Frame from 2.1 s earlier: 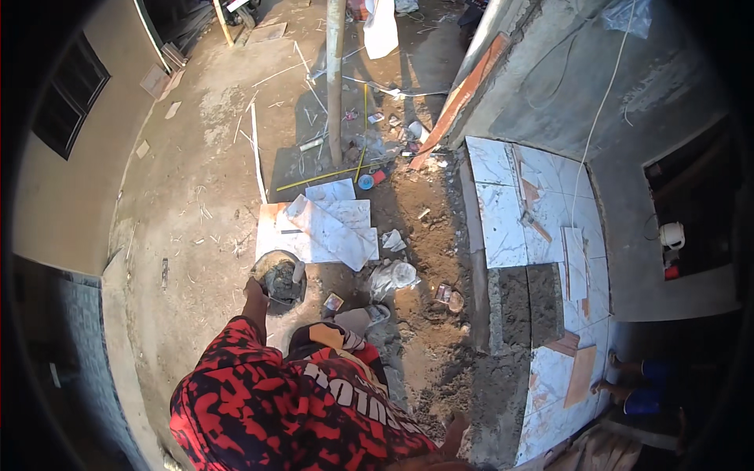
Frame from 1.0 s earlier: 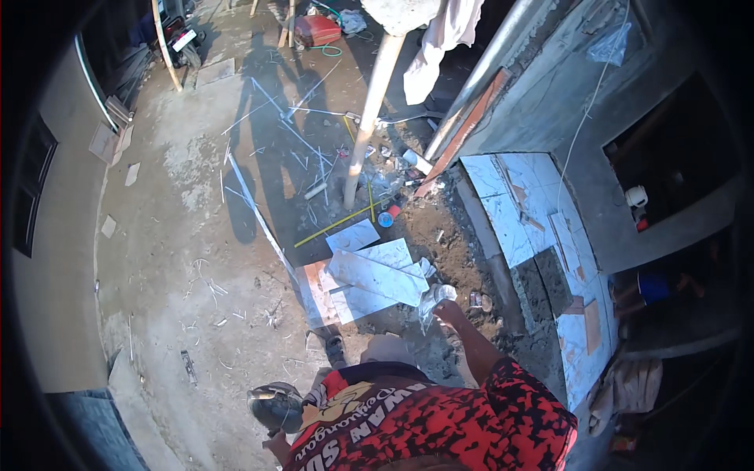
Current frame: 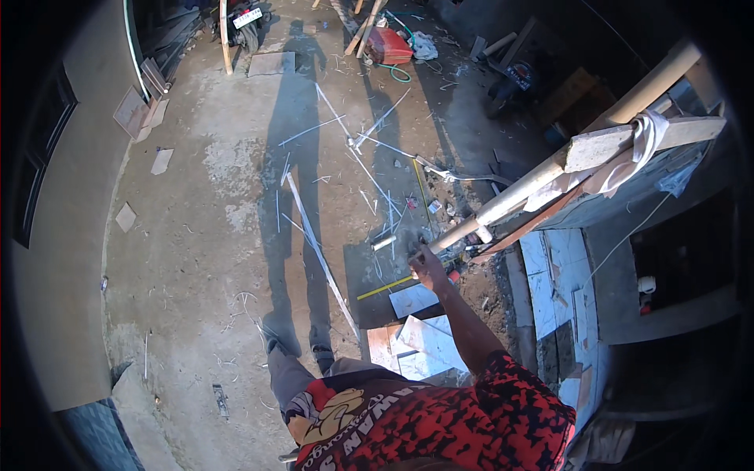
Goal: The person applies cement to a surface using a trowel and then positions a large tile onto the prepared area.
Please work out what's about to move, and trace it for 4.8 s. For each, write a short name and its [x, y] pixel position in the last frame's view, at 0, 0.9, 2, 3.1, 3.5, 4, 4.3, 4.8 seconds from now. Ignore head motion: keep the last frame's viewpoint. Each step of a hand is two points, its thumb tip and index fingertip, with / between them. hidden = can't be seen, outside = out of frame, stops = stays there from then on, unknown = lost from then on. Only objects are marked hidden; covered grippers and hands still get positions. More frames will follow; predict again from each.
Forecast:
cement bucket with wire handle: [267, 418] [164, 269] [335, 260] [334, 350] [387, 372] [471, 373] [469, 379] [475, 385]
wooden-handled steel trowel: hidden hidden [349, 268] [352, 351] [404, 374] [478, 375] [476, 379] [481, 382]
left hand: [275, 409]/[282, 411] [229, 265]/[229, 272] [328, 233]/[323, 235] [315, 335]/[317, 330] [387, 361]/[384, 357] [468, 348]/[471, 358] [474, 357]/[475, 363] [477, 362]/[478, 367]
right hand: [411, 260]/[414, 244] [465, 152]/[463, 151] [280, 458]/[282, 460] outside outside outside outside [525, 470]/[522, 470]

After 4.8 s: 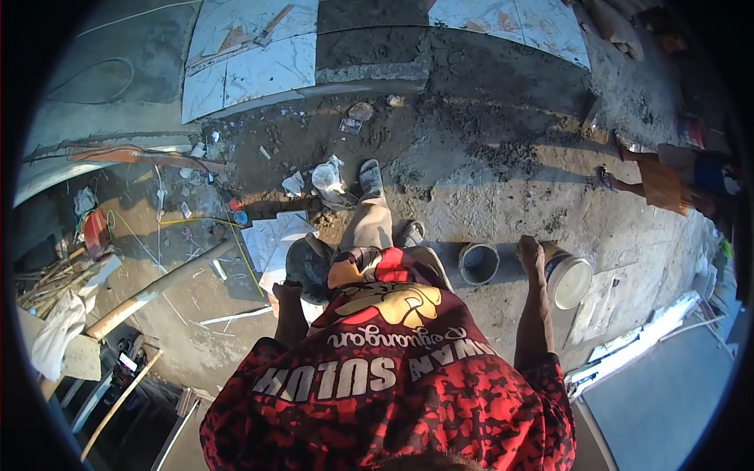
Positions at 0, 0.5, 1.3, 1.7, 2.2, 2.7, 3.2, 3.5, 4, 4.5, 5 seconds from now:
cement bucket with wire handle: [310, 268] [289, 189] [376, 169] [372, 169] [364, 171] stops
wooden-handled steel trowel: [315, 248] [308, 183] [375, 184] [368, 189] [431, 217] [431, 201] [405, 182] [421, 196] [389, 196] [398, 196] [379, 180]
left hand: [268, 287]/[274, 285] [269, 210]/[271, 205] [365, 173]/[370, 170] [362, 158]/[365, 158] [342, 146]/[346, 146] [343, 145]/[345, 145] [341, 146]/[343, 147] [341, 145]/[343, 146] [344, 147]/[346, 146] [345, 148]/[348, 148] [345, 151]/[347, 153]
right hand: [514, 239]/[513, 237] [443, 212]/[444, 208] [375, 191]/[376, 201] [389, 212]/[391, 204] [432, 239]/[437, 231] [429, 220]/[432, 221] [415, 202]/[420, 197] [410, 216]/[412, 216] [383, 206]/[384, 207] [400, 210]/[400, 212] [384, 212]/[391, 203]

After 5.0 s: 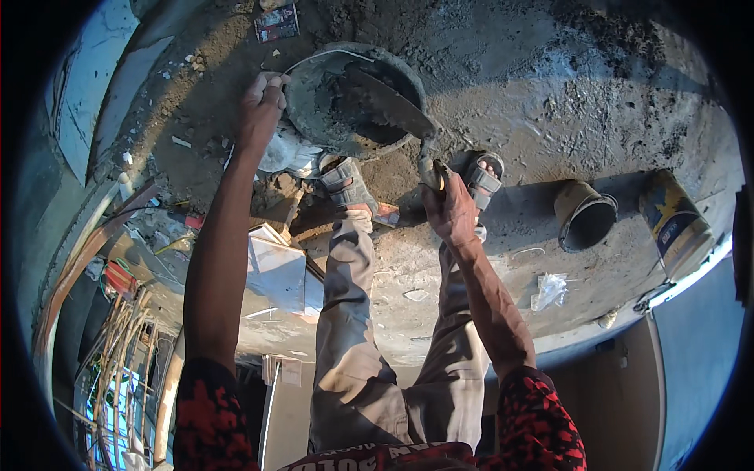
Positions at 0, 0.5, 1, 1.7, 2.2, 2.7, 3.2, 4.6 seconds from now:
cement bucket with wire handle: [355, 100] [324, 122] [343, 160] [299, 134] [276, 26] [317, 35] [266, 19] [262, 28]
wooden-handled steel trowel: [398, 112] [422, 133] [451, 92] [535, 87] [355, 15] [306, 1] outside [285, 26]
left hand: [278, 80]/[288, 81] [243, 192]/[257, 184] [255, 240]/[268, 235] [286, 183]/[291, 170] [244, 58]/[246, 61] [240, 73]/[258, 67] [208, 7]/[222, 16] [202, 4]/[214, 15]
right hand: [432, 192]/[444, 166] [449, 164]/[456, 154] [484, 122]/[486, 116] [543, 154]/[550, 158] [444, 69]/[426, 30] outside outside [349, 10]/[316, 2]

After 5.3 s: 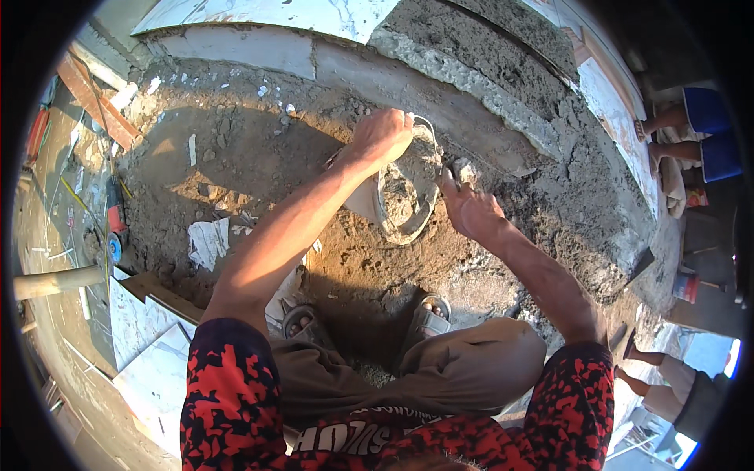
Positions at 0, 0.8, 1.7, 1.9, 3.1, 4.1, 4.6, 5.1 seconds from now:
cement bucket with wire handle: [398, 185] [393, 185] [400, 184] [397, 185] [403, 182] [394, 193] [389, 198] [398, 177]
wooden-handled steel trowel: [434, 168] [387, 186] [401, 218] [401, 197] [403, 207] [399, 221] [399, 217] [390, 223]
left hand: [413, 117]/[398, 131] [399, 120]/[383, 122] [398, 115]/[384, 123] [406, 117]/[391, 126] [408, 113]/[397, 122] unknown
right hand: [458, 209]/[456, 183] [425, 220]/[395, 224] [427, 243]/[419, 225] [452, 239]/[446, 224] [431, 246]/[426, 226] [446, 228]/[424, 209] [436, 253]/[434, 249] [442, 259]/[435, 240]

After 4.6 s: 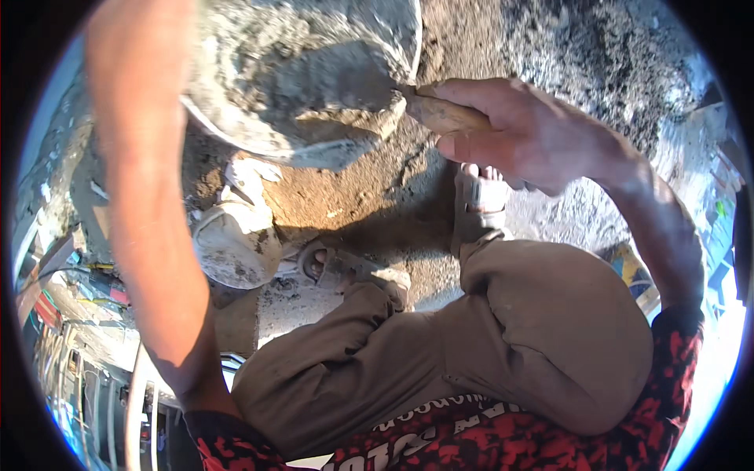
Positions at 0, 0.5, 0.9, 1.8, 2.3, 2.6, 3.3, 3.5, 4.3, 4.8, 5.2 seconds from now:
cement bucket with wire handle: [300, 73] [298, 17] [314, 16] [314, 46] [287, 35] [276, 36] [278, 35] [288, 28] [295, 29] [302, 22] [292, 28]
wooden-handled steel trowel: [353, 82] [353, 86] [361, 90] [380, 41] [333, 75] [378, 61] hidden hidden hidden hidden hidden
right hand: [461, 130]/[456, 113] [476, 114]/[451, 82] [460, 144]/[425, 99] [463, 91]/[448, 72] [437, 121]/[437, 106] [547, 118]/[517, 88] unknown

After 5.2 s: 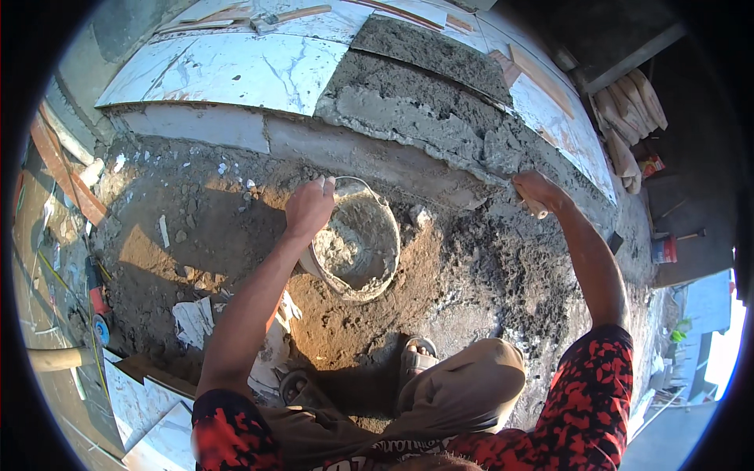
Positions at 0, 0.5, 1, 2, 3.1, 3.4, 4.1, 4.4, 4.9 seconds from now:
wooden-handled steel trowel: [503, 157] [514, 171] [532, 182] [500, 174] [475, 151] [500, 161] [374, 108] [449, 130] [444, 124]
right hand: [513, 177]/[516, 188] [524, 193]/[526, 204] [551, 203]/[550, 205] [526, 198]/[526, 196] [501, 174]/[502, 170] [518, 195]/[516, 190] [404, 123]/[412, 128] [481, 146]/[485, 147] [493, 141]/[493, 141]

